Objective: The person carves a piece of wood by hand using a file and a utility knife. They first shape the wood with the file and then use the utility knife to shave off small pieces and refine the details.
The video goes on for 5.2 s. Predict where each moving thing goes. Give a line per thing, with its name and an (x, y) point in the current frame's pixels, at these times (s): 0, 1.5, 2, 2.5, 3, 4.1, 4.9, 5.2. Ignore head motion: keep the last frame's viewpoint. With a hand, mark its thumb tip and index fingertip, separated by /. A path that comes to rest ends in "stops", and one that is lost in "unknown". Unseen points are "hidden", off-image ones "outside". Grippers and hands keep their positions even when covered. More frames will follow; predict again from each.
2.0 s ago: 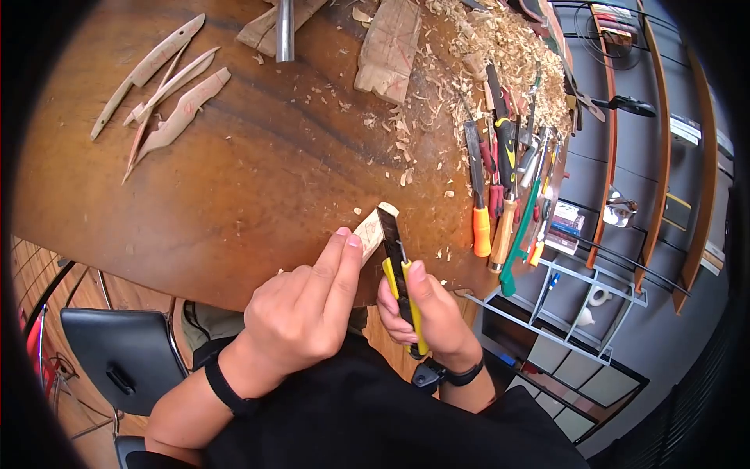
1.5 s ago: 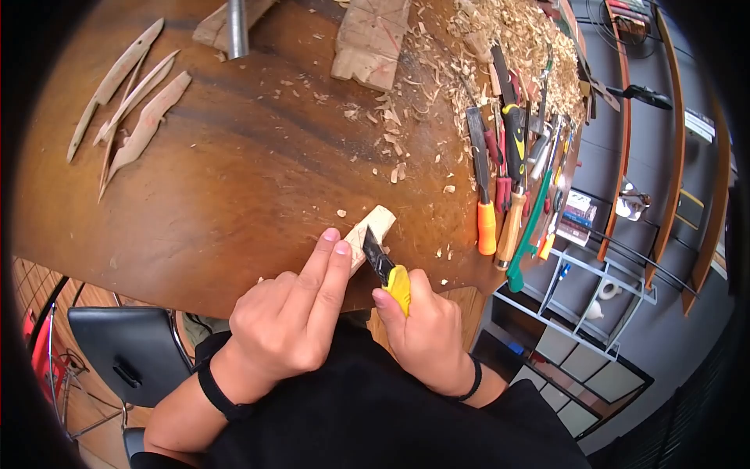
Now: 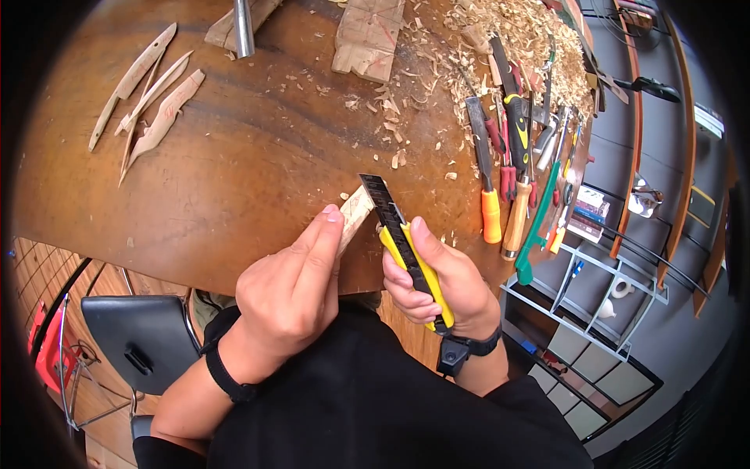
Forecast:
small pale wood block: (350, 219) (356, 216) (352, 214) (357, 214) (355, 211) (364, 219) (236, 215) (245, 223)
yellow and black utility knife: (405, 252) (401, 246) (405, 245) (399, 237) (403, 246) (424, 226) (379, 213) (449, 163)
left hand: (321, 246)/(333, 210) (325, 250)/(334, 212) (327, 247)/(331, 209) (322, 249)/(334, 213) (325, 245)/(333, 212) (334, 252)/(342, 217) (242, 244)/(217, 202) (247, 253)/(225, 206)
right hand: (418, 214)/(401, 287) (372, 254)/(406, 257) (405, 220)/(402, 276) (368, 245)/(403, 253) (403, 229)/(399, 273) (407, 230)/(414, 243) (376, 188)/(346, 215) (453, 136)/(396, 150)

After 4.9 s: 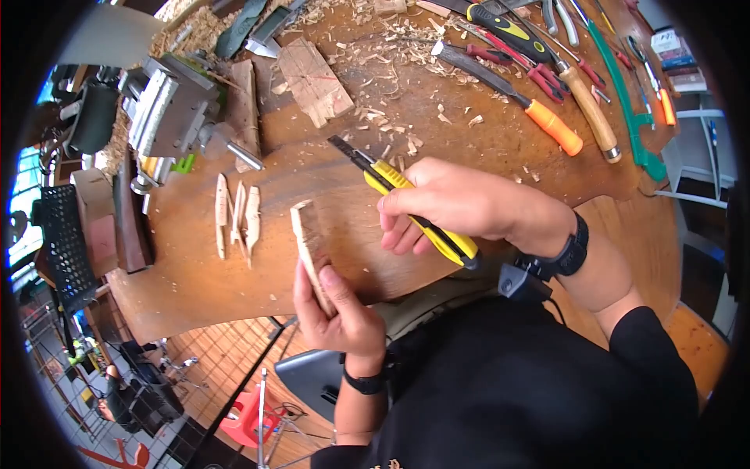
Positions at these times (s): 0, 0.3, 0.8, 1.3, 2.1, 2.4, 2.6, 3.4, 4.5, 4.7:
small pale wood block: (313, 253) (316, 256) (355, 235) (386, 216) (397, 203) (419, 185) (425, 186) (413, 208) (399, 232) (399, 221)
yellow and black utility knife: (404, 199) (415, 126) (407, 187) (441, 172) (446, 177) (455, 178) (459, 176) (460, 191) (457, 193) (463, 213)
left hand: (322, 269)/(299, 252) (323, 273)/(301, 252) (347, 265)/(340, 231) (360, 244)/(368, 201) (418, 226)/(370, 199) (453, 249)/(412, 214) (457, 251)/(421, 221) (432, 240)/(401, 226) (414, 248)/(375, 219) (409, 239)/(376, 212)
right hand: (377, 186)/(386, 215) (379, 113)/(374, 151) (387, 209)/(373, 207) (422, 184)/(392, 182) (417, 178)/(387, 171) (435, 144)/(389, 156) (437, 136)/(389, 154) (436, 177)/(394, 170) (421, 228)/(425, 188) (437, 229)/(460, 207)

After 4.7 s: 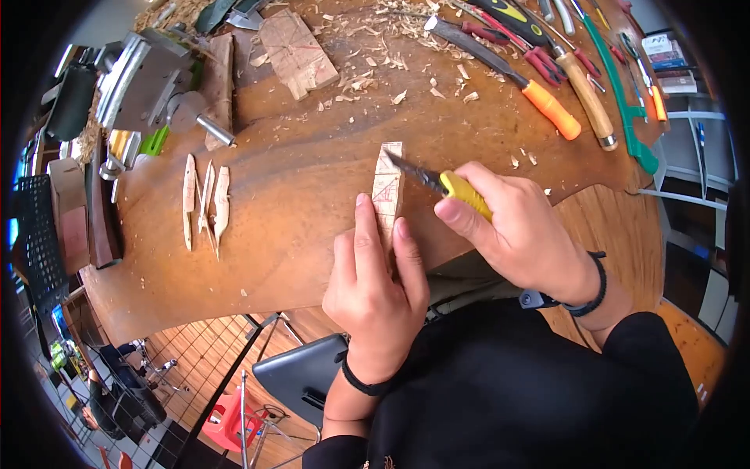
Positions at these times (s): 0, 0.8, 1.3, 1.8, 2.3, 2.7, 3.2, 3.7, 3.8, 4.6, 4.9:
yellow and black utility knife: (461, 192) (446, 188) (450, 180) (466, 184) (459, 190) (447, 176) (457, 182) (433, 172) (427, 170) (423, 171) (440, 181)
left hand: (399, 223)/(361, 191) (409, 223)/(369, 189) (410, 224)/(371, 190) (405, 219)/(365, 186) (405, 222)/(373, 194) (409, 223)/(378, 194) (405, 222)/(377, 198) (408, 220)/(382, 195) (401, 217)/(377, 192) (406, 218)/(383, 198) (397, 215)/(384, 206)
right hand: (434, 208)/(456, 188) (424, 214)/(471, 186) (424, 205)/(476, 184) (440, 206)/(488, 188) (432, 206)/(479, 191) (425, 200)/(476, 182) (434, 202)/(485, 189) (413, 192)/(461, 183) (408, 189)/(456, 182) (404, 194)/(426, 183) (420, 196)/(458, 199)

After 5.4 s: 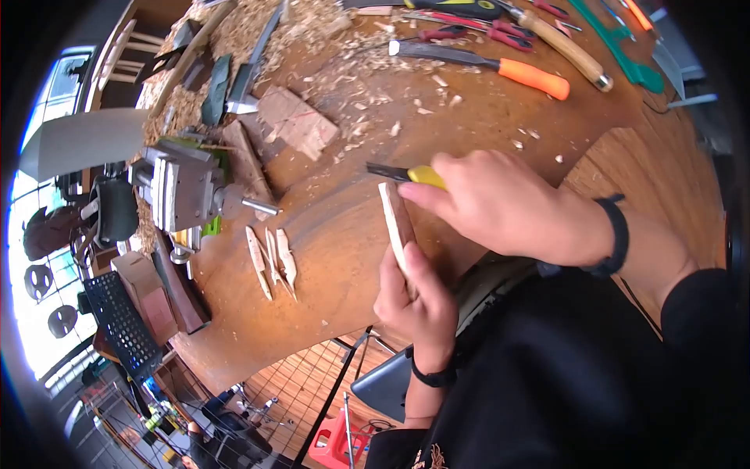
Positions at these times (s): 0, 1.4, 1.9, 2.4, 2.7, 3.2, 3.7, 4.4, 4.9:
small pale wood block: (397, 230) (413, 227) (416, 223) (422, 221) (420, 214) (418, 210) (419, 209) (433, 217) (423, 214)
yellow and black utility knife: (425, 177) (449, 209) (456, 205) (469, 206) (449, 193) (466, 217) (466, 215) (477, 200) (449, 190)
left hand: (406, 254)/(404, 238) (431, 234)/(406, 216) (433, 232)/(410, 216) (438, 232)/(409, 214) (439, 233)/(407, 216) (439, 233)/(409, 221) (437, 232)/(411, 222) (444, 229)/(418, 214) (443, 230)/(409, 215)
right hand: (425, 194)/(468, 195) (436, 234)/(479, 207) (441, 222)/(481, 199) (453, 229)/(492, 201) (438, 218)/(477, 190) (459, 244)/(496, 211) (457, 243)/(492, 207) (461, 217)/(500, 188) (437, 214)/(475, 186)

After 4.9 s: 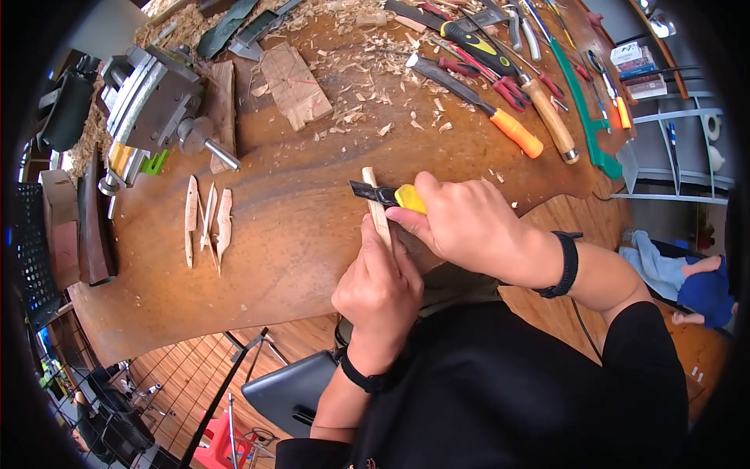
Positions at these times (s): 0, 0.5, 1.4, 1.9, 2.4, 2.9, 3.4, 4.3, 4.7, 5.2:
small pale wood block: (379, 215) (377, 213) (363, 226) (409, 209) (407, 211) (374, 225) (384, 222) (375, 225) (378, 226) (383, 228)
yellow and black utility knife: (410, 198) (407, 194) (427, 184) (434, 152) (443, 140) (420, 211) (413, 174) (417, 212) (414, 209) (427, 179)
left hand: (393, 236)/(365, 212) (396, 235)/(368, 211) (325, 271)/(368, 223) (396, 248)/(424, 208) (410, 249)/(379, 206) (384, 230)/(363, 211) (391, 236)/(370, 215) (384, 229)/(375, 227) (389, 230)/(379, 228) (392, 236)/(383, 232)
right hand: (394, 217)/(434, 201) (391, 211)/(433, 196) (389, 225)/(396, 209) (413, 102)/(371, 186) (417, 134)/(396, 188) (405, 231)/(442, 219) (399, 192)/(440, 185) (399, 229)/(442, 223) (398, 224)/(440, 220) (406, 196)/(447, 198)

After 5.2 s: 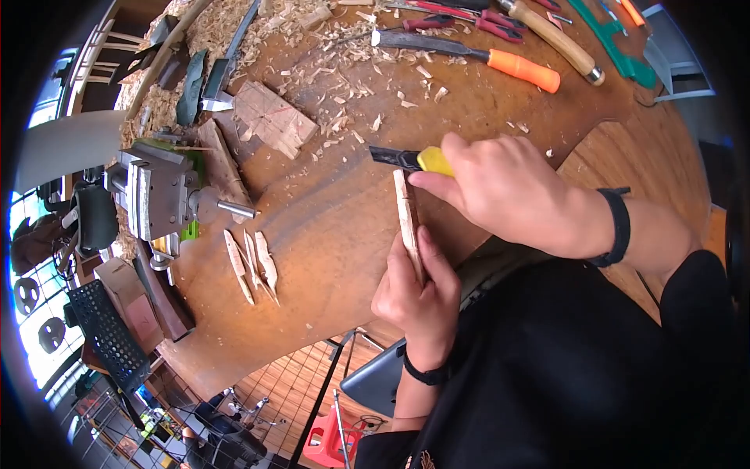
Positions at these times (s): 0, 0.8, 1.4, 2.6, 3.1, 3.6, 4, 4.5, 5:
yellow and black utility knife: (435, 162) (442, 190) (454, 155) (442, 191) (441, 168) (456, 200) (428, 192) (429, 186) (443, 191)
left hand: (418, 231)/(409, 229) (427, 227)/(400, 216) (431, 228)/(405, 216) (427, 225)/(403, 213) (428, 229)/(403, 215) (417, 231)/(413, 235) (409, 232)/(412, 237) (403, 230)/(414, 239) (400, 230)/(412, 245)
right hand: (417, 189)/(466, 173) (432, 213)/(476, 188) (440, 187)/(484, 161) (427, 214)/(473, 194) (429, 198)/(473, 178) (439, 225)/(485, 206) (410, 218)/(458, 195) (412, 215)/(459, 190) (423, 214)/(470, 198)

